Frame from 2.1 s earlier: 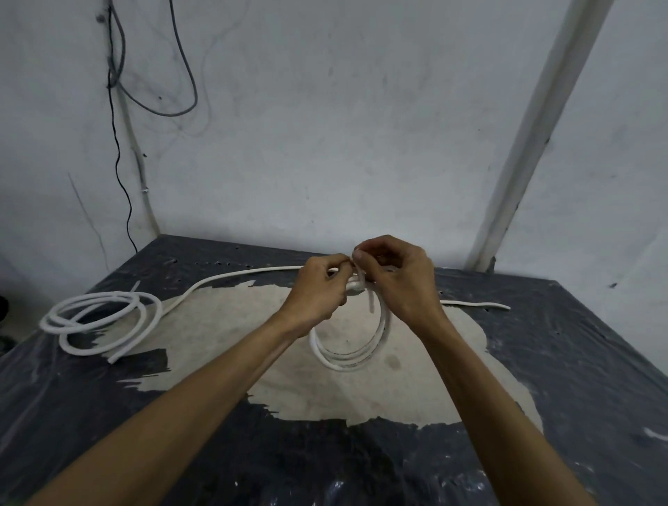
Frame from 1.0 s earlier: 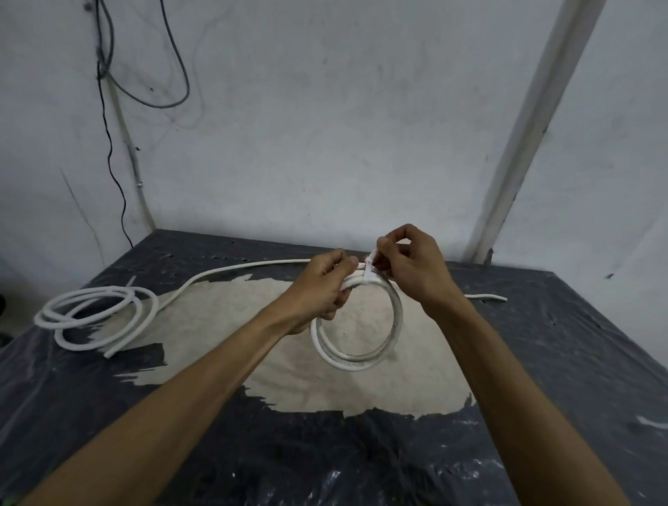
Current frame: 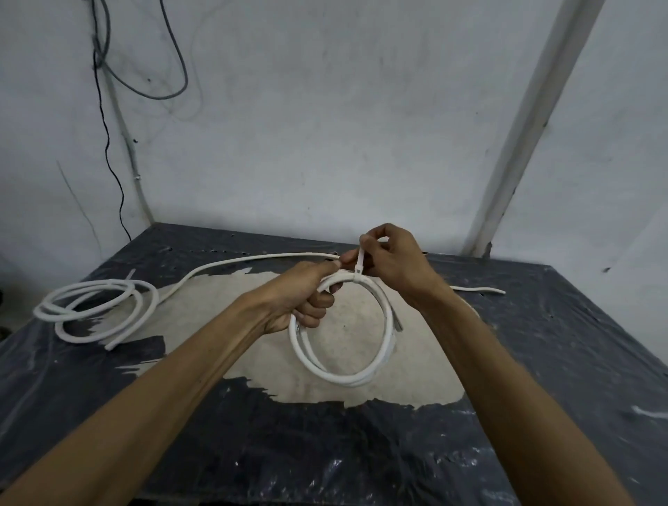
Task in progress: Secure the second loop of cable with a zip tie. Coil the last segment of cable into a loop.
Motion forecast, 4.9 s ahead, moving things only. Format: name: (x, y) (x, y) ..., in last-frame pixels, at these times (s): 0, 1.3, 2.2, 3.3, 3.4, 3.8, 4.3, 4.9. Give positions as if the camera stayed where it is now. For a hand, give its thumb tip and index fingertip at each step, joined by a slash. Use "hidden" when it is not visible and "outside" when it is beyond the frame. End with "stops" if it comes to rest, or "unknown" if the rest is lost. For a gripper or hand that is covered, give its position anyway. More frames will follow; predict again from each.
coiled white cable: (343, 328) (81, 248) (81, 298) (85, 297) (83, 296) (81, 298) (94, 296) (94, 296)
off-white cable segment: (305, 255) (305, 255) (305, 255) (305, 255) (305, 255) (303, 246) (346, 258) (338, 313)
white zip tie: (359, 262) (146, 216) (145, 259) (147, 261) (146, 260) (141, 259) (148, 260) (148, 260)
left hand: (340, 262)/(331, 287) (63, 220)/(77, 246) (64, 281)/(58, 301) (68, 264)/(56, 270) (70, 261)/(57, 262) (121, 277)/(117, 279) (221, 268)/(236, 233) (298, 148)/(287, 188)
right hand: (365, 236)/(363, 243) (158, 229)/(155, 264) (126, 289)/(144, 298) (173, 300)/(168, 289) (169, 303)/(162, 291) (197, 298)/(189, 295) (252, 244)/(247, 233) (289, 286)/(284, 282)

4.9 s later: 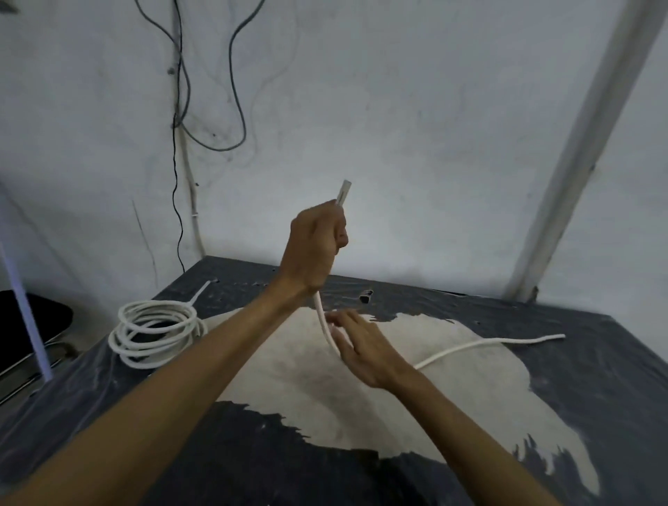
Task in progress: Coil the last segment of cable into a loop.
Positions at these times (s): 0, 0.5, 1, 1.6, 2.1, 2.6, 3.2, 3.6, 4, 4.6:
off-white cable segment: (376, 358) (365, 371) (351, 292) (320, 292) (321, 303) (299, 291) (323, 302) (304, 287) (302, 302) (310, 323)
left hand: (343, 202)/(332, 237) (275, 173)/(266, 213) (328, 274)/(310, 292) (292, 250)/(292, 271) (297, 251)/(295, 254) (279, 226)/(263, 234) (316, 262)/(314, 280) (273, 234)/(277, 254) (281, 251)/(281, 270) (318, 277)/(301, 298)
right hand: (327, 325)/(322, 320) (380, 370)/(383, 379) (397, 262)/(410, 256) (338, 281)/(331, 277) (333, 313)/(320, 296) (392, 323)/(405, 352) (368, 288)/(361, 286) (371, 286)/(369, 283) (364, 298)/(366, 296) (367, 324)/(366, 330)

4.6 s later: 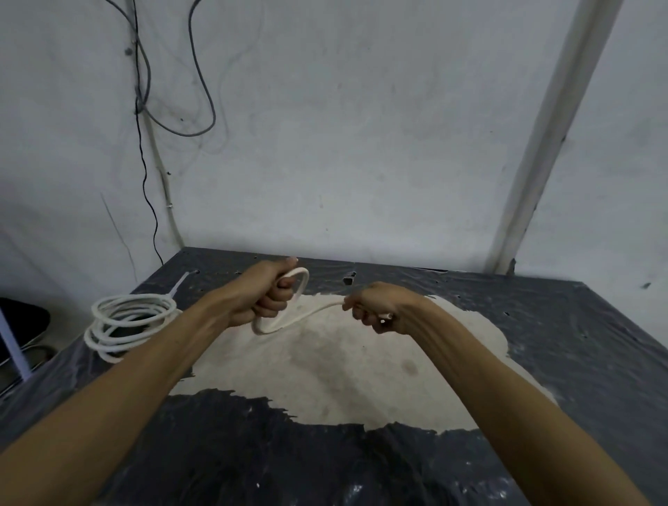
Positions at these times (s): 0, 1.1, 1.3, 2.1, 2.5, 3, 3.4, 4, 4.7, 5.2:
off-white cable segment: (292, 307) (288, 289) (290, 279) (326, 298) (329, 287) (325, 277) (333, 293) (332, 296) (343, 278) (352, 285)
left hand: (295, 259)/(278, 281) (283, 258)/(302, 283) (278, 258)/(296, 273) (319, 251)/(308, 269) (316, 235)/(313, 260) (306, 223)/(309, 252) (318, 234)/(312, 263) (292, 223)/(307, 264) (306, 233)/(298, 266) (310, 231)/(312, 270)
right hand: (348, 303)/(346, 309) (293, 292)/(286, 282) (290, 299)/(288, 273) (330, 253)/(332, 248) (353, 241)/(352, 252) (352, 230)/(359, 268) (356, 228)/(336, 272) (361, 243)/(361, 271) (373, 235)/(339, 258) (383, 232)/(357, 252)

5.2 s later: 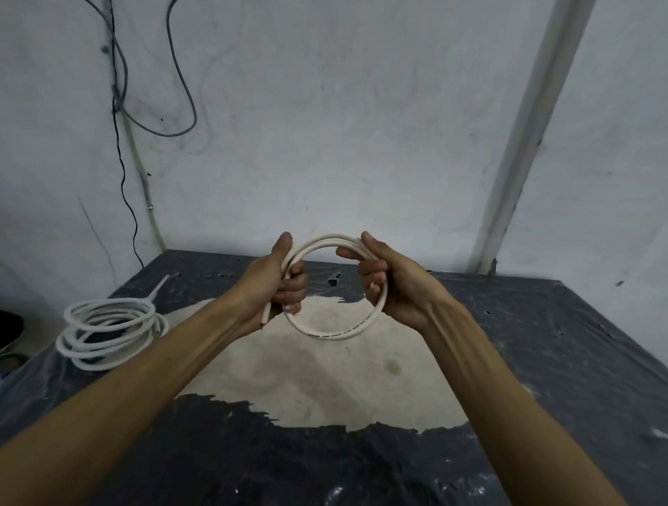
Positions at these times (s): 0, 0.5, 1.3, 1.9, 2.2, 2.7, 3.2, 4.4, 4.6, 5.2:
off-white cable segment: (332, 286) (326, 300) (334, 326) (341, 321) (341, 318) (350, 314) (363, 318) (334, 330) (335, 325) (334, 311)
left hand: (290, 232)/(291, 271) (300, 247)/(297, 274) (320, 259)/(319, 294) (333, 253)/(326, 305) (329, 253)/(317, 286) (318, 256)/(306, 291) (340, 263)/(321, 304) (313, 272)/(317, 297) (310, 278)/(319, 292) (313, 254)/(314, 278)
right hand: (362, 233)/(337, 253) (358, 255)/(358, 276) (332, 284)/(341, 271) (364, 296)/(362, 278) (354, 277)/(360, 269) (371, 266)/(346, 280) (377, 262)/(393, 276) (343, 282)/(353, 292) (338, 280)/(353, 286) (336, 268)/(355, 277)

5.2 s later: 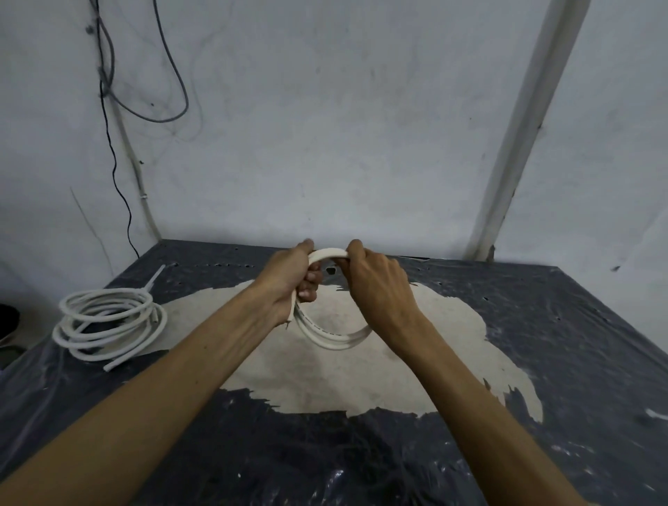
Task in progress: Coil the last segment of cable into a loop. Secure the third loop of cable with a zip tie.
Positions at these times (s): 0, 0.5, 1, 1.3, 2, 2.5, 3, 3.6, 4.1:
off-white cable segment: (333, 298) (355, 302) (407, 334) (424, 334) (428, 326) (325, 280) (316, 287) (336, 294) (347, 301)
white zip tie: (658, 415) (658, 415) (658, 415) (658, 415) (560, 321) (335, 277) (290, 247) (335, 248) (351, 251)
left hand: (311, 241)/(313, 265) (326, 264)/(330, 280) (378, 286)/(384, 309) (392, 293)/(393, 306) (389, 288)/(401, 306) (279, 258)/(297, 271) (285, 246)/(297, 266) (321, 242)/(327, 258) (341, 253)/(346, 269)
right hand: (334, 255)/(354, 264) (366, 263)/(377, 270) (431, 304)/(434, 293) (603, 350)/(622, 370) (581, 351)/(578, 336) (372, 305)/(369, 291) (344, 273)/(332, 265) (343, 251)/(350, 242) (359, 242)/(359, 234)

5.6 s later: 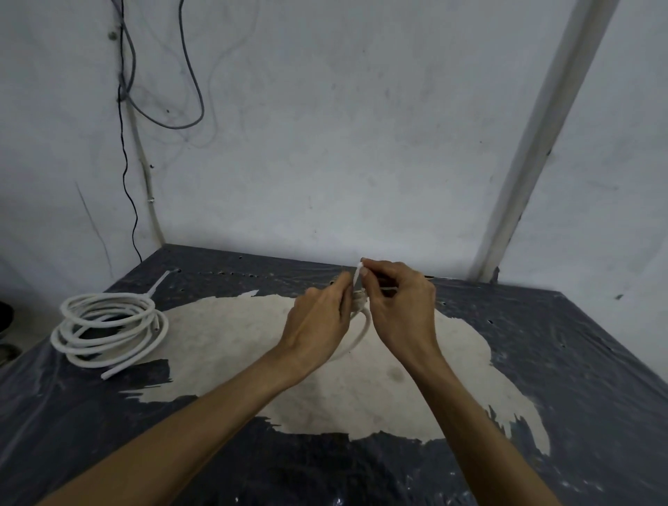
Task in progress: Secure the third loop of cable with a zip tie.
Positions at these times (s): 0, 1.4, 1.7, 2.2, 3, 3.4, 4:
off-white cable segment: (347, 322) (345, 335) (346, 344) (359, 349) (347, 340) (341, 348) (327, 339)
white zip tie: (358, 279) (349, 287) (354, 294) (360, 287) (356, 284) (344, 291) (336, 285)
left hand: (349, 286)/(351, 290) (341, 271)/(344, 291) (345, 281)/(343, 304) (350, 278)/(349, 316) (344, 275)/(334, 309) (326, 286)/(323, 311) (312, 271)/(303, 313)
right hand: (365, 269)/(364, 257) (352, 264)/(352, 266) (361, 265)/(365, 272) (366, 254)/(370, 261) (358, 277)/(357, 289) (350, 264)/(355, 273) (336, 275)/(331, 291)

